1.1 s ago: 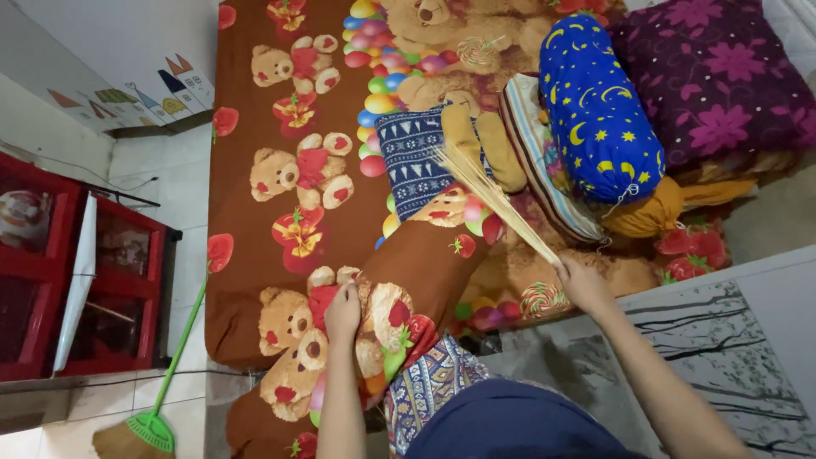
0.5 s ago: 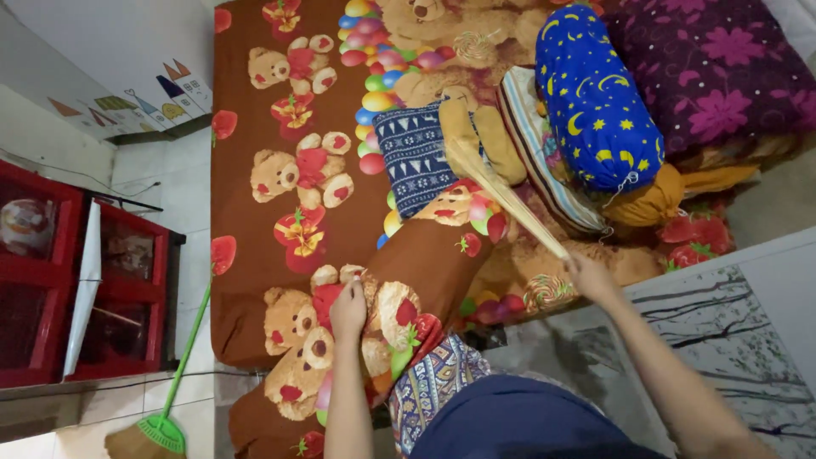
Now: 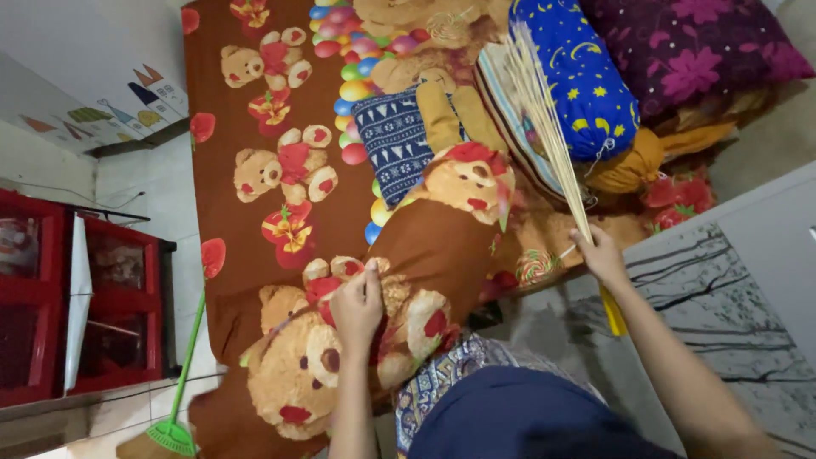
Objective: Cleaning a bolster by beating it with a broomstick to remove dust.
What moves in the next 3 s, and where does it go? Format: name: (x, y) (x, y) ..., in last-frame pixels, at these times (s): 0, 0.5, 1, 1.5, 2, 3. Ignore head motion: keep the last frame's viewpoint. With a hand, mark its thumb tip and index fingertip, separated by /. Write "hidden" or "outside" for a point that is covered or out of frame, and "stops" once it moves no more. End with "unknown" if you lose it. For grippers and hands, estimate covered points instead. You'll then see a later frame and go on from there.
brown teddy bear print bolster: (389, 293) (423, 286) (525, 187) (607, 64) (515, 123) (496, 128)
stick broom with yellow handle: (570, 191) (641, 186) (778, 219) outside (590, 172) (556, 142)
left hand: (373, 267)/(370, 292) (420, 248)/(407, 272) (505, 124)/(498, 137) outside (544, 183)/(531, 177) (518, 173)/(515, 176)
right hand: (572, 231)/(573, 238) (630, 240)/(621, 255) (728, 263)/(716, 268) (713, 272)/(729, 255) (599, 228)/(593, 223) (563, 156)/(563, 148)

